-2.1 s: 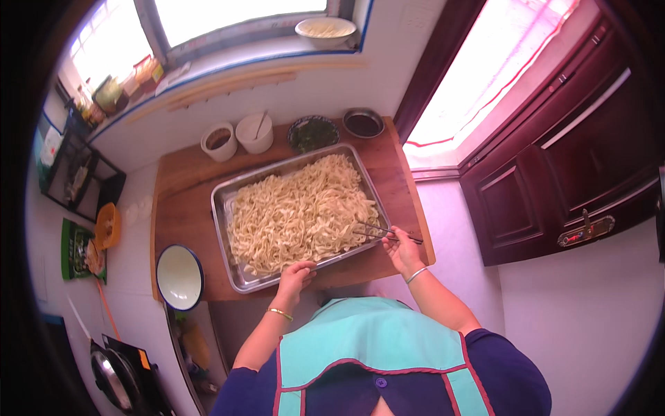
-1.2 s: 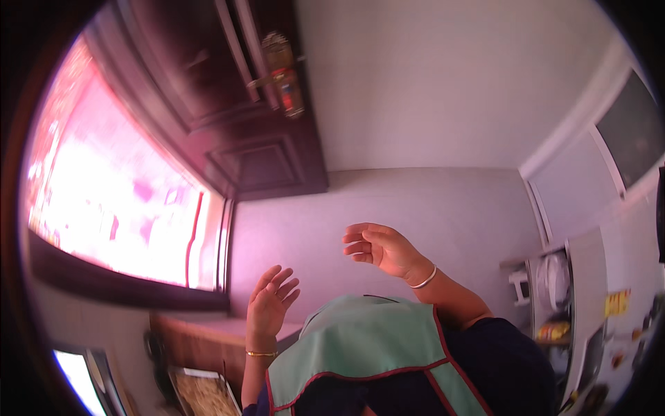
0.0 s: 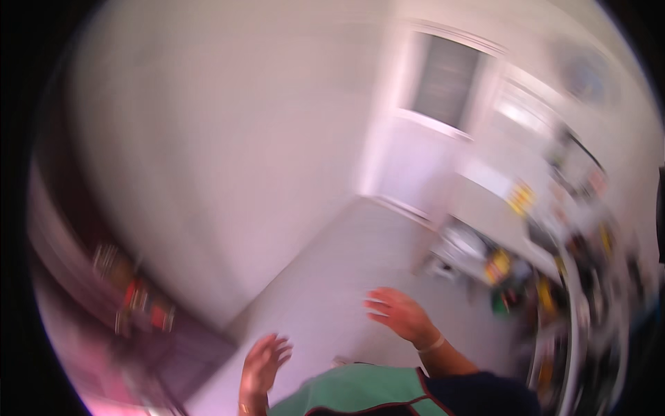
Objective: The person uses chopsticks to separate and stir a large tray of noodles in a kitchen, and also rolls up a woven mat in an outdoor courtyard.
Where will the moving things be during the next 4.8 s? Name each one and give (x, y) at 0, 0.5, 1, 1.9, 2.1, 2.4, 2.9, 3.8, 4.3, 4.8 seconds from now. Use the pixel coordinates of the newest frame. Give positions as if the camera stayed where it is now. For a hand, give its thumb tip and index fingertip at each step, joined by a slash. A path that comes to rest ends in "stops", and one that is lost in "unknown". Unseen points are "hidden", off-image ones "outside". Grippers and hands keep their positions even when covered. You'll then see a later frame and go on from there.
left hand: (270, 353)/(277, 335) outside/(250, 412) outside outside outside outside outside outside outside unknown
right hand: (401, 302)/(382, 291) (267, 284)/(248, 290) (164, 415)/outside unknown

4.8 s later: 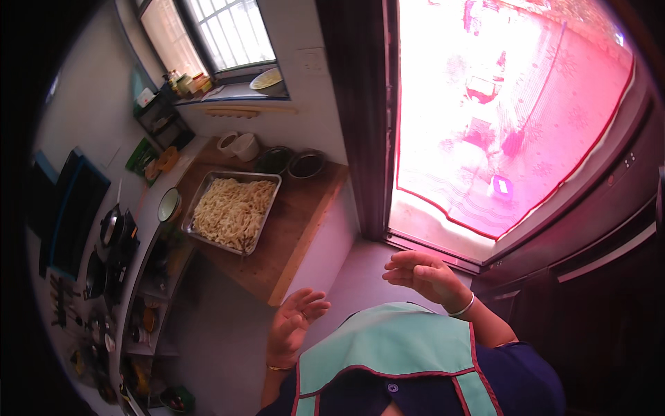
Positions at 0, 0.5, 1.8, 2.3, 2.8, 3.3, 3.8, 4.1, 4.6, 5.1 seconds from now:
pink mesh door curtain: (499, 109) (499, 109) (499, 109) (499, 98) (458, 88) hidden hidden hidden hidden hidden
left hand: (298, 318)/(309, 288) (394, 216)/(401, 201) (408, 83)/(408, 83) (395, 91)/(400, 91) (360, 67)/(365, 69) (361, 71)/(365, 72) (341, 69)/(344, 70) (331, 63)/(333, 63) (320, 51)/(321, 52) (325, 39)/(327, 40)
right hand: (417, 270)/(393, 259) (477, 213)/(456, 203) (433, 76)/(421, 78) (475, 61)/(467, 56) (434, 54)/(429, 52) (416, 69)/(412, 69) (378, 68)/(374, 69) (364, 57)/(361, 57) (351, 44)/(348, 45) (345, 35)/(343, 36)

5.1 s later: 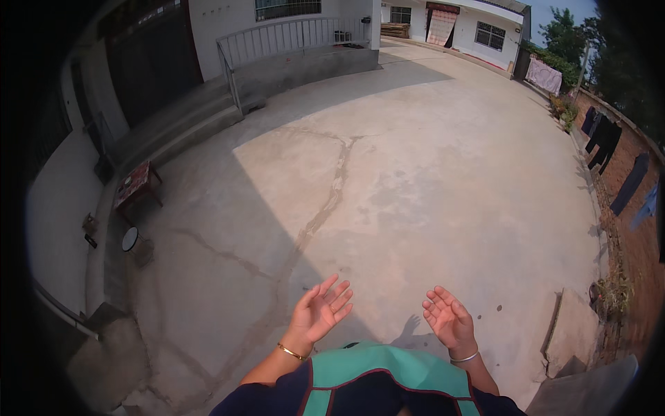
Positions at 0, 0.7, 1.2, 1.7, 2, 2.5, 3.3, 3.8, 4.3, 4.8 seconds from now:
left hand: (315, 287)/(334, 278) (318, 114)/(327, 116) (309, 90)/(312, 91) (305, 68)/(308, 71) (313, 65)/(316, 67) (294, 64)/(295, 65) (310, 52)/(312, 53) (325, 44)/(328, 44) (343, 42)/(346, 43) (363, 39)/(366, 40)
right hand: (456, 302)/(439, 289) (392, 122)/(382, 123) (361, 78)/(354, 80) (348, 65)/(343, 66) (345, 61)/(342, 63) (328, 55)/(325, 56) (336, 47)/(334, 48) (348, 44)/(346, 44) (364, 42)/(363, 42) (378, 41)/(377, 42)

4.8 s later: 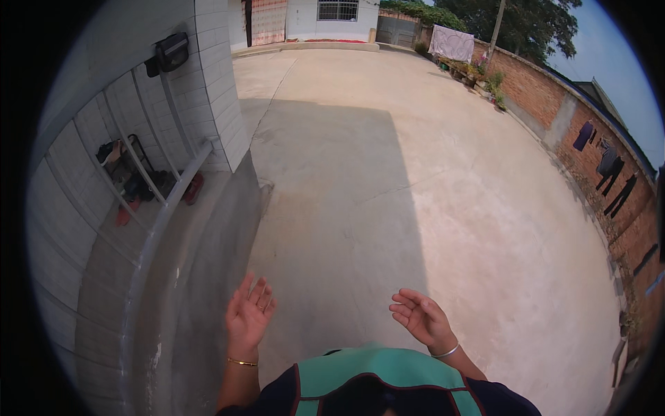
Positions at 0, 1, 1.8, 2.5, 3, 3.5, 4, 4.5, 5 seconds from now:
left hand: (235, 292)/(251, 276) (265, 100)/(271, 99) (245, 88)/(247, 88) (281, 56)/(285, 56) (287, 50)/(289, 51) (309, 44)/(312, 45) (317, 41)/(318, 42) (338, 38)/(340, 39) (339, 38)/(340, 39)
right hand: (423, 302)/(402, 293) (336, 89)/(328, 91) (292, 64)/(287, 66) (312, 53)/(310, 54) (319, 47)/(316, 48) (335, 44)/(333, 44) (342, 41)/(339, 42) (354, 38)/(353, 39) (357, 38)/(356, 39)

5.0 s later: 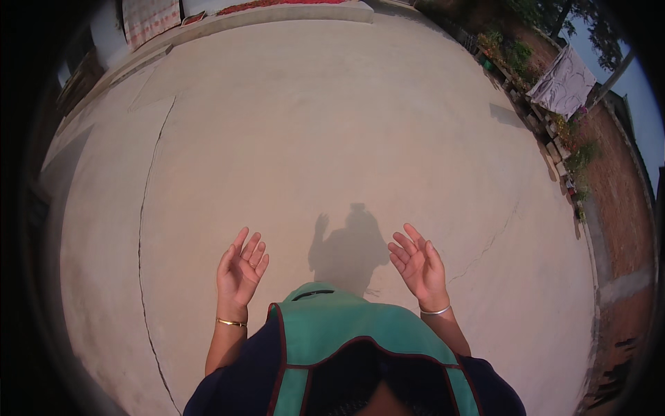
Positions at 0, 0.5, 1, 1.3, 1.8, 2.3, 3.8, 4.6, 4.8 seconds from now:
left hand: (233, 247)/(247, 231) (337, 68)/(347, 71) (327, 29)/(331, 31) (352, 13)/(357, 15) (343, 6)/(344, 8) outside outside outside outside
right hand: (433, 242)/(411, 227) (440, 97)/(429, 93) (391, 29)/(383, 32) (406, 28)/(401, 29) (388, 3)/(383, 4) (402, 5)/(399, 6) outside outside outside

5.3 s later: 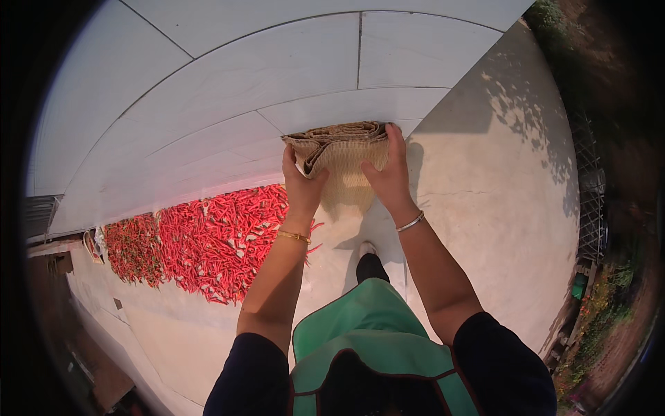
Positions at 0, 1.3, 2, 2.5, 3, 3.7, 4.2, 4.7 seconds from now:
rolled woven mat: (343, 161) (149, 269) (101, 219) (97, 196) (93, 167) (91, 149) (78, 128) (79, 104)
left hand: (324, 169)/(291, 144) (104, 395)/(93, 375) (77, 309)/(77, 291) (69, 286)/(71, 271) (65, 255)/(67, 244) (57, 230)/(56, 222) (52, 219)/(52, 208) (67, 218)/(66, 208)
right hand: (366, 160)/(390, 128) (179, 355)/(164, 323) (103, 320)/(98, 300) (101, 296)/(100, 276) (83, 261)/(82, 246) (72, 241)/(71, 227) (61, 227)/(61, 214) (69, 218)/(70, 207)

